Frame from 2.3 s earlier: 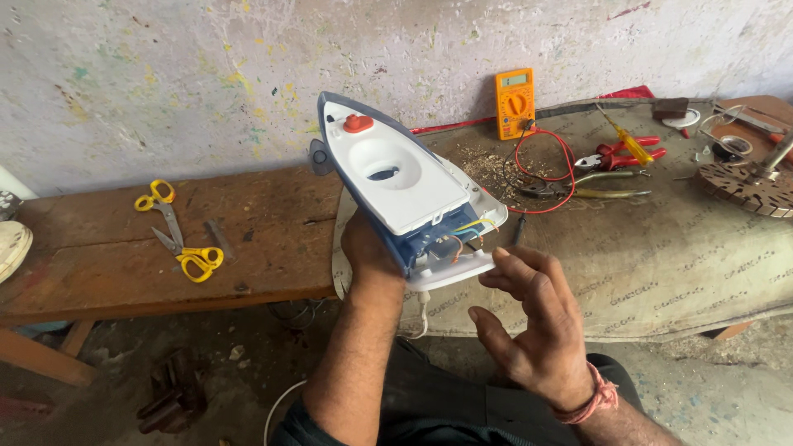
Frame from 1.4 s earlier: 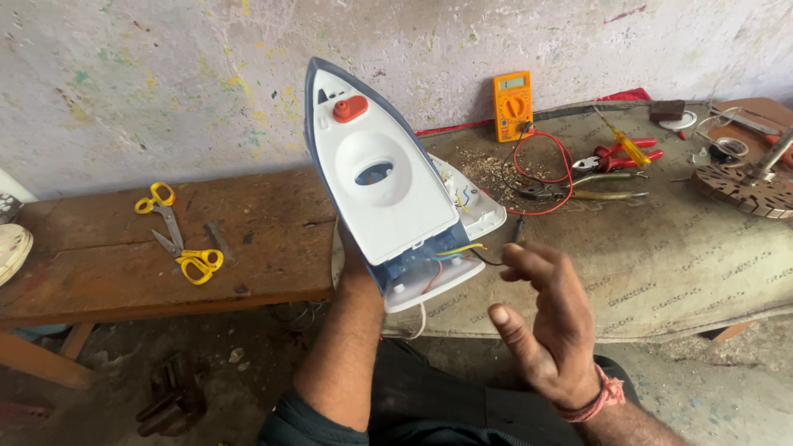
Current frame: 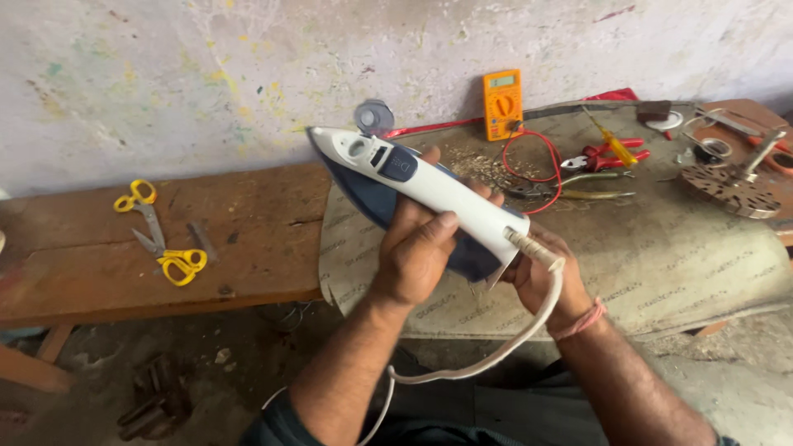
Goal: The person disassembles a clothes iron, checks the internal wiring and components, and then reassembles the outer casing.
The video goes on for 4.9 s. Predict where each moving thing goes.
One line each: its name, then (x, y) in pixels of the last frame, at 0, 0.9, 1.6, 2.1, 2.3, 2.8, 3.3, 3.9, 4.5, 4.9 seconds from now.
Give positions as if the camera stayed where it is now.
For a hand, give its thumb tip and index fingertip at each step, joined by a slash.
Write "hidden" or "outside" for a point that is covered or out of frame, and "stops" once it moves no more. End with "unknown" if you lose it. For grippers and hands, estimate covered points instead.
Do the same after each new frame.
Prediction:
blue and white iron casing with cord: (419, 204) (424, 129) (418, 192) (434, 201) (427, 209) (421, 202) (433, 183) (433, 194) (420, 198) (418, 200)
left hand: (432, 206)/(436, 158) (453, 217)/(440, 134) (450, 270)/(417, 224) (438, 287)/(444, 215) (430, 286)/(435, 215) (434, 282)/(442, 233) (439, 261)/(451, 193) (441, 271)/(443, 202) (432, 270)/(439, 209) (428, 261)/(438, 205)
right hand: (523, 231)/(499, 221) (450, 183)/(484, 130) (455, 233)/(469, 156) (487, 223)/(456, 131) (482, 238)/(441, 130) (467, 224)/(426, 130) (474, 198)/(456, 123) (482, 217)/(458, 126) (449, 241)/(436, 136) (449, 240)/(434, 138)

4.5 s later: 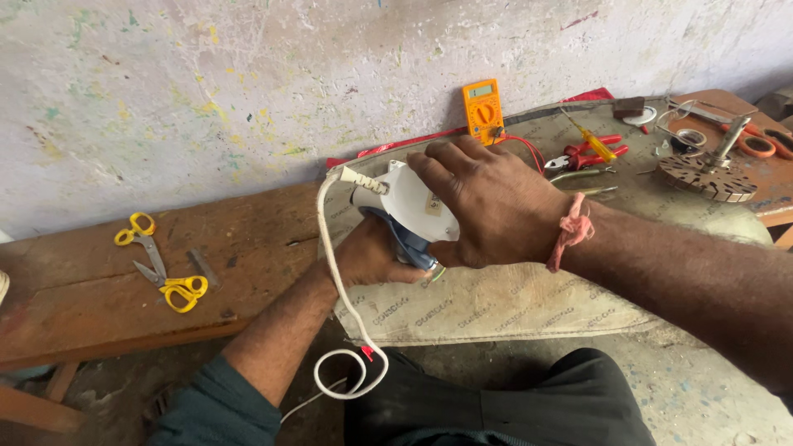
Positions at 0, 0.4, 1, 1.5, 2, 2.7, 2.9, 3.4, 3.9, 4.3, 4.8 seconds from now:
blue and white iron casing with cord: (406, 213) (404, 215) (382, 193) (384, 193) (389, 178) (391, 202) (385, 199) (385, 209) stops
left hand: (425, 281)/(427, 222) (420, 273)/(426, 219) (426, 216)/(403, 175) (420, 206)/(405, 178) (428, 208)/(431, 183) (438, 215)/(425, 170) (432, 200)/(414, 157) (413, 208)/(386, 163) stops
right hand: (437, 252)/(415, 154) (436, 251)/(413, 156) (441, 264)/(449, 205) (447, 312)/(451, 259) (440, 322)/(459, 254) (422, 283)/(444, 191) (415, 270)/(438, 182) (424, 274)/(448, 200) (423, 288)/(449, 210) (423, 308)/(448, 222) (425, 318)/(452, 230)

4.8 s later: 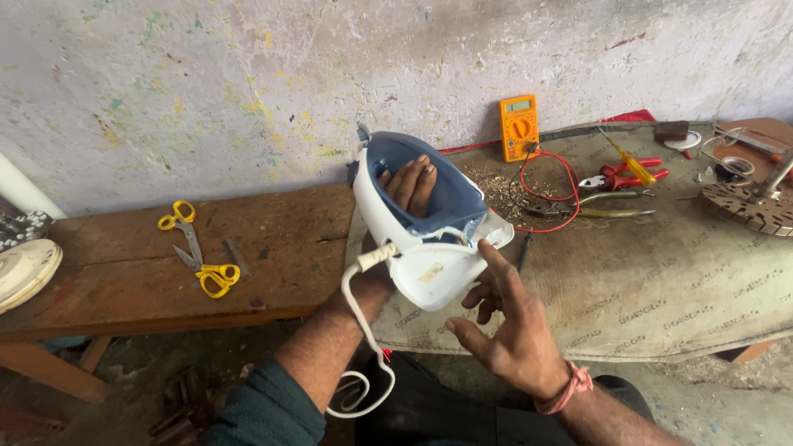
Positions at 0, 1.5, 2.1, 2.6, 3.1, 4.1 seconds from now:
blue and white iron casing with cord: (421, 221) (429, 223) (410, 230) (388, 207) (365, 208) (370, 198)
left hand: (447, 223)/(424, 174) (467, 234)/(443, 182) (448, 250)/(426, 193) (430, 222)/(405, 169) (420, 231)/(397, 181) (410, 230)/(384, 189)
right hand: (451, 328)/(484, 242) (453, 353)/(485, 266) (450, 328)/(471, 241) (472, 245)/(489, 206) (440, 236)/(442, 225) (453, 218)/(456, 208)

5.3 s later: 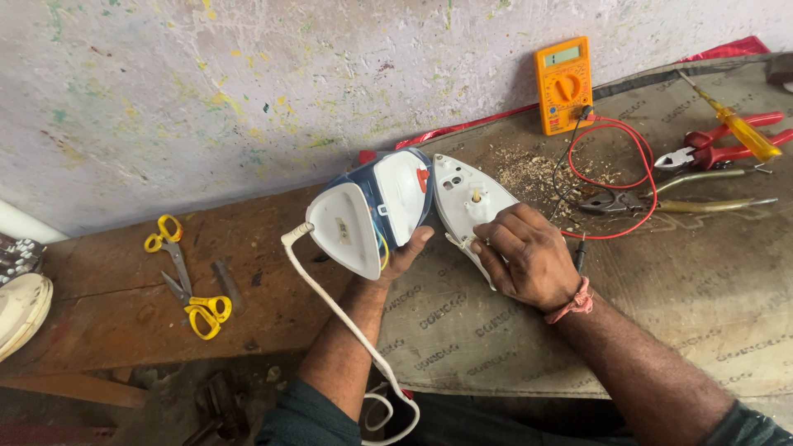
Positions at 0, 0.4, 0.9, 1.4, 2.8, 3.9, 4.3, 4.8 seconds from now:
blue and white iron casing with cord: (369, 213) (382, 216) (387, 215) (451, 212) (408, 236) (397, 256) (412, 239) (411, 244)
left hand: (426, 238)/(388, 197) (433, 214)/(404, 180) (435, 215)/(417, 189) (417, 222)/(355, 194) (325, 248)/(387, 202) (328, 249)/(384, 192) (358, 251)/(412, 212) (359, 245)/(411, 211)
right hand: (475, 248)/(478, 235) (477, 254)/(491, 215) (430, 283)/(426, 191) (474, 240)/(537, 154) (463, 334)/(495, 186) (438, 350)/(502, 245) (460, 328)/(436, 295) (448, 314)/(430, 249)

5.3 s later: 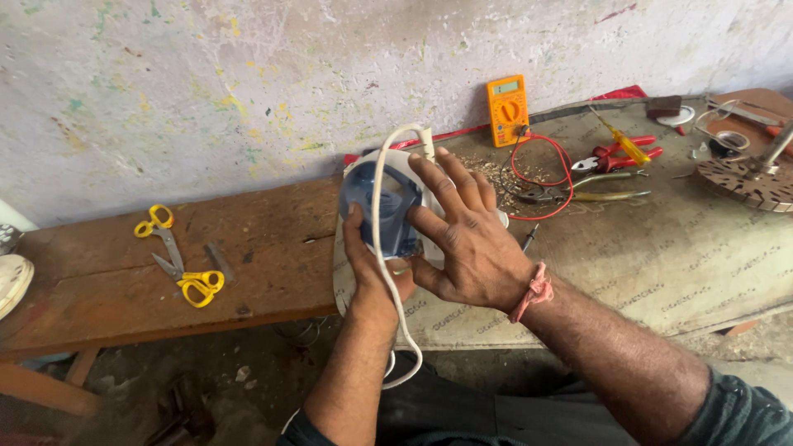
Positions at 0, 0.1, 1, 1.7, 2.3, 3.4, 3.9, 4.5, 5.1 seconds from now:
blue and white iron casing with cord: (396, 204) (396, 203) (405, 196) (418, 175) (398, 182) (392, 184) stops
left hand: (351, 210)/(394, 190) (350, 210)/(393, 191) (346, 204)/(395, 187) (354, 187)/(372, 203) (414, 225)/(351, 177) (392, 232)/(340, 182) stops
right hand: (417, 263)/(418, 215) (420, 265)/(417, 218) (413, 264)/(412, 197) (428, 175)/(438, 122) (416, 165)/(421, 140) (457, 173)/(429, 154) (453, 180)/(430, 165) (449, 174)/(432, 165) (450, 176)/(426, 162)

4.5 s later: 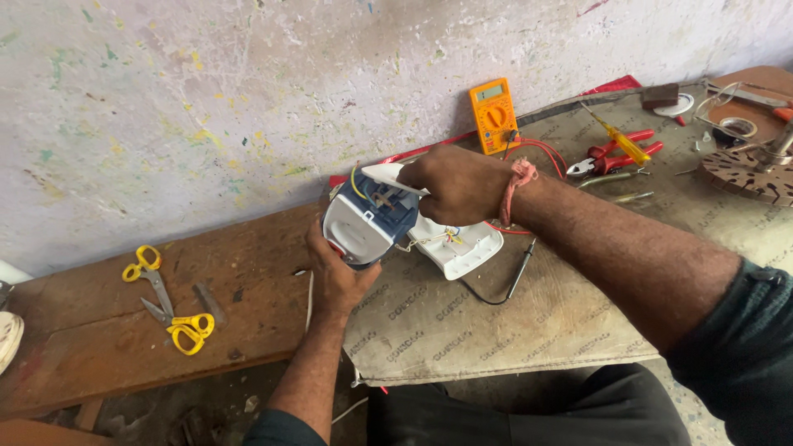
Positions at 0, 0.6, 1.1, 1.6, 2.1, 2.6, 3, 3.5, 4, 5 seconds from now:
blue and white iron casing with cord: (372, 214) (372, 214) (368, 212) (352, 214) (348, 206) (347, 204) (357, 201) (417, 189) (442, 206) (446, 210)
left hand: (377, 259)/(319, 217) (377, 259)/(316, 217) (378, 260)/(315, 218) (375, 247)/(304, 220) (373, 244)/(304, 219) (376, 245)/(302, 220) (365, 246)/(321, 232) (384, 209)/(371, 191) (411, 219)/(400, 184) (410, 222)/(407, 186)
right hand: (430, 202)/(411, 192) (431, 203)/(405, 189) (426, 209)/(397, 191) (391, 230)/(382, 208) (391, 192)/(375, 181) (383, 191)/(375, 177) (419, 192)/(366, 177) (474, 222)/(460, 171) (504, 218)/(496, 200) (510, 233)/(503, 219)

